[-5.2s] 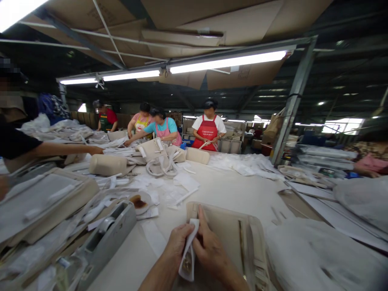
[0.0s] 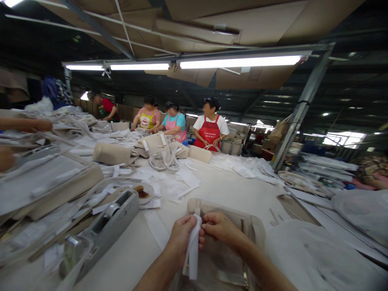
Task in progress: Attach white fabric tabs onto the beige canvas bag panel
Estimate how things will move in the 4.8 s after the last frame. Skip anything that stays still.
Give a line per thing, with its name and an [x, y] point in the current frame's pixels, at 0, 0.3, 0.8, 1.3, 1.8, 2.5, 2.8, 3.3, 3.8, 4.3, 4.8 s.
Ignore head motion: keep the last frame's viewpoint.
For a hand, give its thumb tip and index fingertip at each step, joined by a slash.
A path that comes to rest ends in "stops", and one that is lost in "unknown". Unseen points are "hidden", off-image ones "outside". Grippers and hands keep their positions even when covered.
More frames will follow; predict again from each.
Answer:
white fabric tab: [193, 247] [196, 247] [194, 246] [194, 246] [193, 244] [196, 246] [198, 247] [196, 246] [197, 242] [191, 238] [191, 239]
left hand: [197, 217]/[201, 223] [197, 216]/[203, 222] [201, 215]/[204, 221] [201, 218]/[201, 217] [199, 226]/[194, 224] [193, 223]/[193, 231] [197, 231]/[202, 232] [196, 228]/[190, 224] [197, 233]/[202, 246] [196, 233]/[201, 243] unknown

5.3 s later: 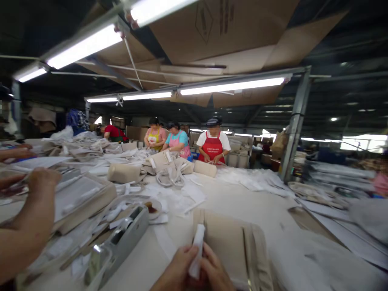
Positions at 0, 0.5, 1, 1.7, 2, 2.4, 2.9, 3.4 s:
left hand: [200, 243]/[204, 252] [203, 247]/[206, 254] [205, 249]/[207, 258] [203, 246]/[203, 257] [204, 246]/[202, 259] [203, 250]/[205, 256] [204, 253]/[204, 259] [208, 262]/[207, 260]
right hand: [196, 255]/[193, 251] [200, 245]/[197, 249] [196, 262]/[196, 249] [191, 266]/[193, 256] [197, 237]/[195, 252] [198, 252]/[193, 254] [192, 270]/[193, 256] [198, 244]/[195, 254]

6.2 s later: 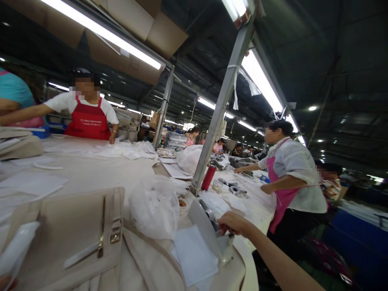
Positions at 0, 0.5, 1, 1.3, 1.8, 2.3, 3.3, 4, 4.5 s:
white fabric tab: hidden hidden [11, 266] [9, 266] [13, 270] [10, 270] [9, 270] [13, 264] [20, 261]
right hand: [221, 226]/[221, 231] [240, 261]/[248, 269] outside outside [18, 288]/outside [30, 285]/[23, 285] [7, 289]/[20, 286] [21, 264]/outside [37, 245]/[4, 268]

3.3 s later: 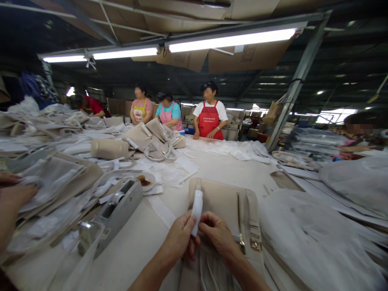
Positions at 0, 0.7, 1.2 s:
left hand: [199, 216]/[202, 216] [200, 216]/[192, 207] [206, 223]/[190, 205]
right hand: [198, 224]/[201, 226] [203, 214]/[191, 219] [209, 207]/[194, 209]

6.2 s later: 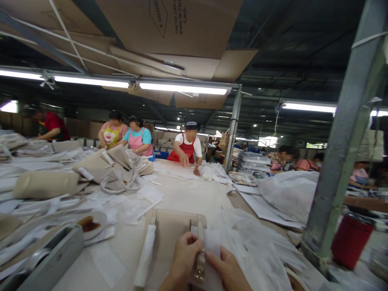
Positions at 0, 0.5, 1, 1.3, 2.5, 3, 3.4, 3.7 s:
white fabric tab: [207, 251] [205, 258] [205, 255] [207, 258] hidden [198, 251] [201, 256] [204, 262]
left hand: [206, 240]/[199, 245] [199, 230]/[197, 241] [204, 240]/[202, 245] [206, 240]/[204, 246] unknown
right hand: [204, 250]/[201, 248] [205, 253]/[201, 243] [214, 245]/[201, 240] [210, 251]/[204, 250] unknown

